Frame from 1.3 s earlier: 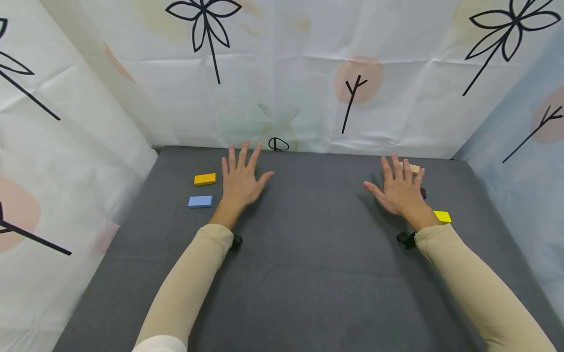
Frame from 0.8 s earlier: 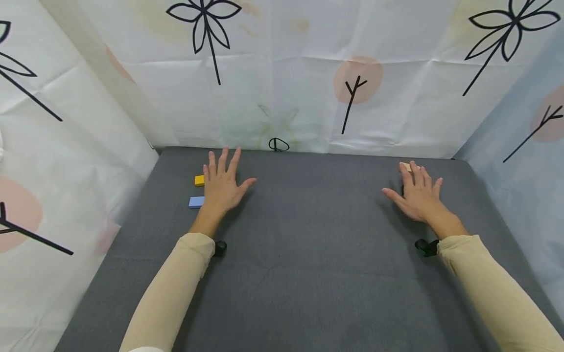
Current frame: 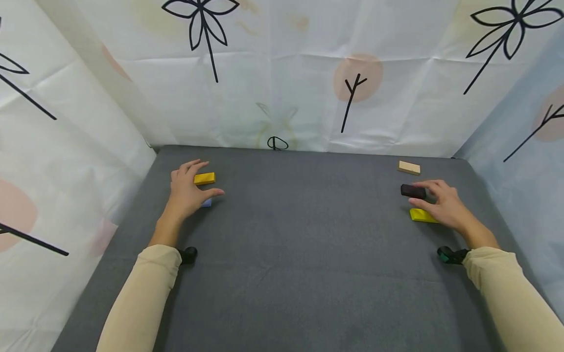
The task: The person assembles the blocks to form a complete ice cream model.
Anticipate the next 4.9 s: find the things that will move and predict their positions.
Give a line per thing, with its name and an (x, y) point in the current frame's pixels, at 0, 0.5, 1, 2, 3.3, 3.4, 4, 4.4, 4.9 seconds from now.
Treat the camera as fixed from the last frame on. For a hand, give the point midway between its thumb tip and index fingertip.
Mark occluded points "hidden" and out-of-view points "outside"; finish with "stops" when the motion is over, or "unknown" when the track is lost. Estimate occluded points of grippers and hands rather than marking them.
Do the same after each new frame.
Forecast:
light blue block: (205, 203) (205, 203) (205, 203) (200, 200) (218, 193) (220, 192) (230, 190) (240, 190) (249, 188)
long yellow block: (426, 216) (426, 216) (426, 216) (429, 214) (410, 209) (408, 210) (397, 211) (389, 211) (376, 211)
left hand: (212, 177) (200, 188) (195, 195) (194, 199) (212, 192) (215, 192) (224, 190) (234, 189) (245, 188)
right hand: (412, 193) (427, 199) (430, 209) (431, 212) (410, 207) (408, 207) (397, 208) (389, 209) (377, 209)

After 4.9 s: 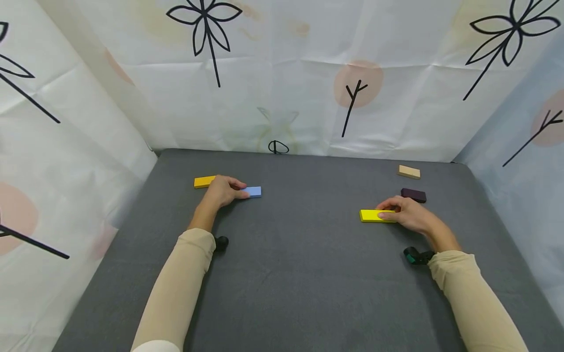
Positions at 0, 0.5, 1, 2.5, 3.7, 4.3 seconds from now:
light blue block: (251, 193) (263, 191) (276, 190) (313, 190) stops
long yellow block: (378, 216) (369, 215) (350, 215) (332, 217) (326, 222) (320, 222)
left hand: (246, 192) (258, 190) (272, 189) (310, 188) stops
right hand: (378, 214) (368, 213) (350, 213) (332, 215) (326, 219) (319, 219)

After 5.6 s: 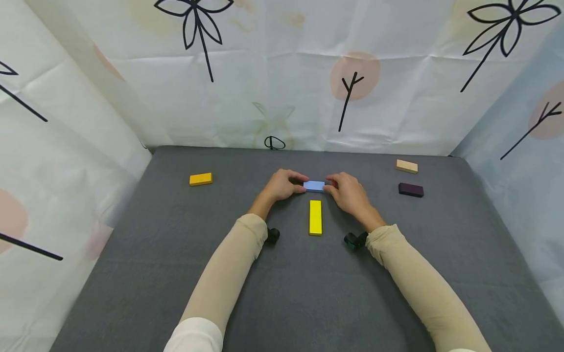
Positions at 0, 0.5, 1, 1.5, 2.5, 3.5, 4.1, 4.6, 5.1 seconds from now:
light blue block: (314, 186) (315, 189) (316, 193) stops
left hand: (306, 185) (308, 187) (308, 192) (308, 194) (307, 196) (316, 204) (323, 216) stops
right hand: (324, 184) (323, 187) (324, 191) (324, 194) (324, 196) (351, 178) (375, 176) (393, 176) (408, 175)

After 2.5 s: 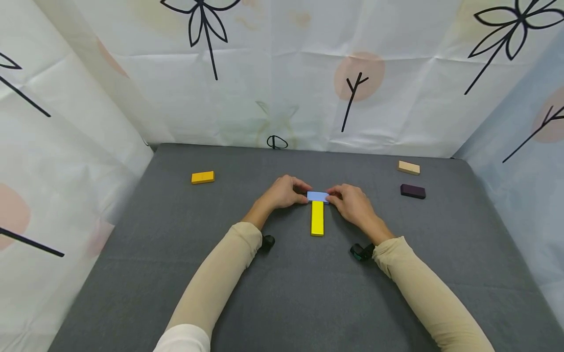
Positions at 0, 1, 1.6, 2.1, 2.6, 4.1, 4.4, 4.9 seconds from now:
dark purple block: (412, 191) (412, 191) (412, 191) (412, 191) (412, 191) (404, 190) (397, 189) (383, 186)
left hand: (309, 196) (318, 204) (325, 216) stops
right hand: (326, 196) (354, 179) (378, 177) (395, 177) (411, 177) (411, 187) (403, 186) (389, 184)

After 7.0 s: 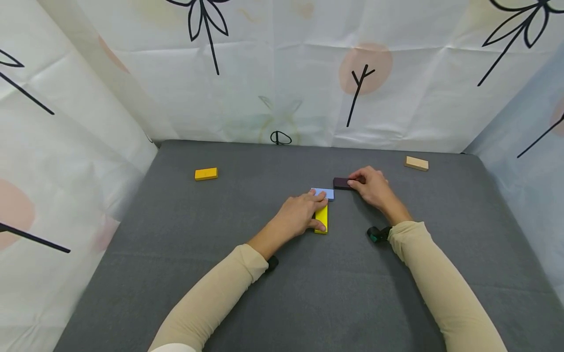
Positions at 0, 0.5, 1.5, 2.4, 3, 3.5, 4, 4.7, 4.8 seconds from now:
dark purple block: (345, 184) (339, 185) (329, 185) (321, 184) stops
right hand: (350, 180) (344, 181) (334, 182) (326, 182) (325, 181) (329, 180) (359, 166) (387, 160) (391, 160)

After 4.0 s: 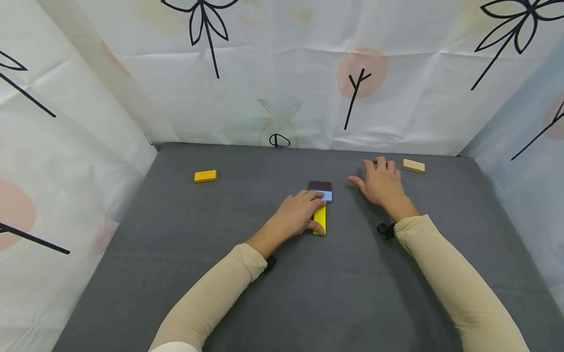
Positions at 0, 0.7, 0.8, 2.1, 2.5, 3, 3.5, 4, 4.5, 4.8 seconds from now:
natural wood block: (414, 165) (414, 165) (414, 165) (412, 166) (411, 165) (404, 168) (391, 170) (379, 171) (368, 173) (359, 174)
right hand: (357, 168) (384, 163) (388, 162) (420, 161) (421, 163) (413, 165) (399, 166) (385, 169) (372, 171) (364, 173)

